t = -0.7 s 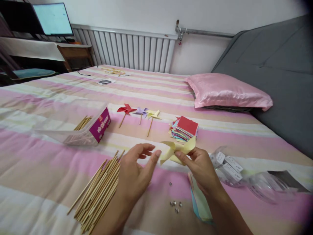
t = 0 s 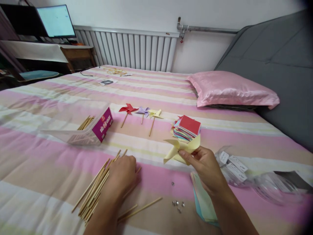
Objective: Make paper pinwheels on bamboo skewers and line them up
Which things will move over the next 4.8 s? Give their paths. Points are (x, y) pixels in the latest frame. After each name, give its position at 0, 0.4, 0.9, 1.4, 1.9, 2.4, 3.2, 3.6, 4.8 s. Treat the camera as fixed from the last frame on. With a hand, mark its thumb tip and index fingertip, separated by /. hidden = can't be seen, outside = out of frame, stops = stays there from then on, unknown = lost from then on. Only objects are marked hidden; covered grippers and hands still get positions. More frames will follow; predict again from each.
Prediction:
yellow paper pinwheel head: (181, 149) (184, 148) (189, 143) (188, 165) (180, 164) (180, 163) (178, 161) stops
bamboo skewer: hidden (138, 165) (157, 153) (160, 148) (165, 150) (166, 152) stops
left hand: (135, 171)/(134, 176) (142, 162)/(143, 165) (159, 149)/(160, 148) (160, 151)/(165, 148) (159, 155)/(166, 147) (160, 156)/(165, 151) (154, 159)/(165, 153) stops
right hand: (180, 150)/(177, 147) (182, 149)/(179, 146) (189, 145)/(185, 140) (190, 159)/(186, 160) (188, 160)/(184, 158) (187, 157)/(185, 157) stops

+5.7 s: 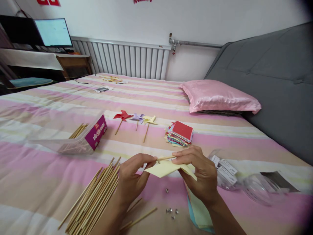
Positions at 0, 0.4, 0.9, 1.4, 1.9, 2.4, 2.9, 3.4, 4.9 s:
yellow paper pinwheel head: (169, 168) (169, 168) (169, 168) (171, 168) (179, 152) (168, 136) (172, 138) (174, 139) (178, 144)
bamboo skewer: (159, 159) (159, 159) (160, 160) (160, 162) (160, 158) (156, 152) (161, 156) (163, 159) (166, 161)
left hand: (147, 165)/(158, 160) (146, 166)/(158, 161) (145, 167)/(157, 162) (150, 168)/(160, 163) (156, 163)/(161, 157) (156, 158)/(158, 159) (162, 163)/(163, 165) (165, 164)/(166, 165) (167, 168)/(168, 169)
right hand: (177, 162)/(174, 164) (178, 163)/(174, 164) (177, 163)/(175, 164) (177, 162)/(177, 164) (180, 155)/(187, 144) (181, 149)/(180, 142) (175, 152)/(175, 154) (175, 151)/(174, 151) (192, 141)/(192, 147)

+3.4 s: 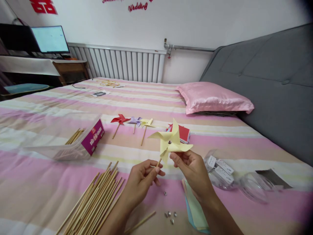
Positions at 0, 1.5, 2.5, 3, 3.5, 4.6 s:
yellow paper pinwheel head: (170, 142) (175, 147) (178, 149) (179, 151) (167, 143) (157, 139)
bamboo skewer: (159, 162) (163, 164) (170, 168) (171, 170) (166, 166) (161, 165)
left hand: (162, 167)/(163, 168) (164, 171)/(166, 172) (172, 175)/(171, 179) (172, 178)/(174, 178) (171, 173)/(170, 171) (168, 170)/(170, 171)
right hand: (171, 154)/(170, 153) (187, 143)/(187, 149) (180, 149)/(177, 146) (182, 149)/(181, 146) (182, 150)/(177, 145) (164, 167)/(160, 161)

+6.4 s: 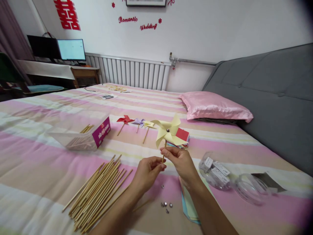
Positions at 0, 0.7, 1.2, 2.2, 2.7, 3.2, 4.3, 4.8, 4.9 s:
yellow paper pinwheel head: (167, 131) (171, 129) (174, 131) (187, 140) (178, 134) (170, 128) (179, 135) (180, 136) (176, 133)
bamboo skewer: (164, 153) (166, 152) (167, 155) (173, 162) (169, 157) (164, 152) (171, 156) (171, 156) (169, 154)
left hand: (166, 165)/(167, 164) (167, 166)/(166, 166) (168, 168)/(168, 168) (167, 175)/(169, 177) (167, 171)/(168, 171) (166, 165)/(166, 166) (167, 172)/(168, 172) stops
right hand: (163, 150)/(161, 149) (176, 141)/(175, 140) (183, 138)/(183, 141) (185, 140)/(186, 138) (180, 141)/(178, 138) (172, 146)/(173, 150) (187, 137)/(184, 134) (189, 137)/(186, 134) (193, 135)/(189, 132)

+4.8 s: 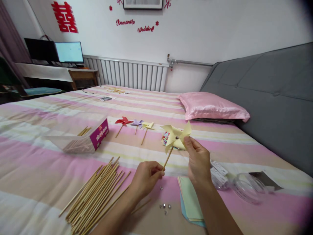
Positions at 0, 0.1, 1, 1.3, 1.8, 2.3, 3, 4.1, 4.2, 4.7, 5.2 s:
yellow paper pinwheel head: (177, 137) (173, 134) (171, 132) (169, 131) (170, 132) (165, 129) (169, 131) (179, 140) (178, 139) (151, 122) (130, 118)
bamboo skewer: (168, 157) (166, 155) (165, 155) (163, 155) (164, 154) (161, 153) (163, 153) (169, 159) (168, 159) (147, 141) (126, 131)
left hand: (164, 173)/(165, 174) (164, 171)/(164, 172) (165, 170)/(165, 170) (164, 169)/(164, 170) (163, 169)/(163, 169) (161, 166)/(162, 167) (162, 167)/(162, 168) (162, 172)/(164, 173) (161, 171)/(164, 172) (146, 156)/(146, 155) (127, 137)/(125, 137)
right hand: (186, 138)/(183, 135) (189, 136)/(186, 133) (169, 145)/(170, 146) (177, 141)/(181, 134) (185, 139)/(183, 138) (165, 149)/(163, 144) (183, 141)/(177, 138) (180, 141)/(180, 137) (180, 139)/(179, 135) (168, 144)/(168, 142) (148, 172)/(146, 164)

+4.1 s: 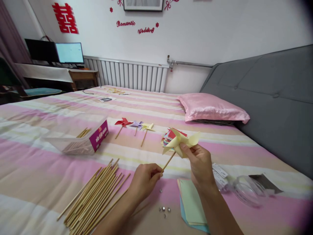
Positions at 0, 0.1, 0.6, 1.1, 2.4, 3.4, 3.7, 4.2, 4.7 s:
yellow paper pinwheel head: (179, 142) (178, 142) (151, 124) (130, 119) (128, 121) hidden hidden (127, 118) (127, 117)
bamboo skewer: (169, 161) (168, 161) (147, 143) (126, 133) (124, 131) hidden hidden hidden hidden
left hand: (161, 174)/(164, 176) (161, 173)/(164, 175) (146, 158)/(146, 157) (127, 138)/(125, 139) (123, 133)/(120, 132) unknown
right hand: (180, 144)/(180, 140) (181, 142)/(179, 138) (168, 146)/(168, 144) (148, 175)/(146, 167) (147, 177)/(145, 172) (147, 177)/(144, 172) stops

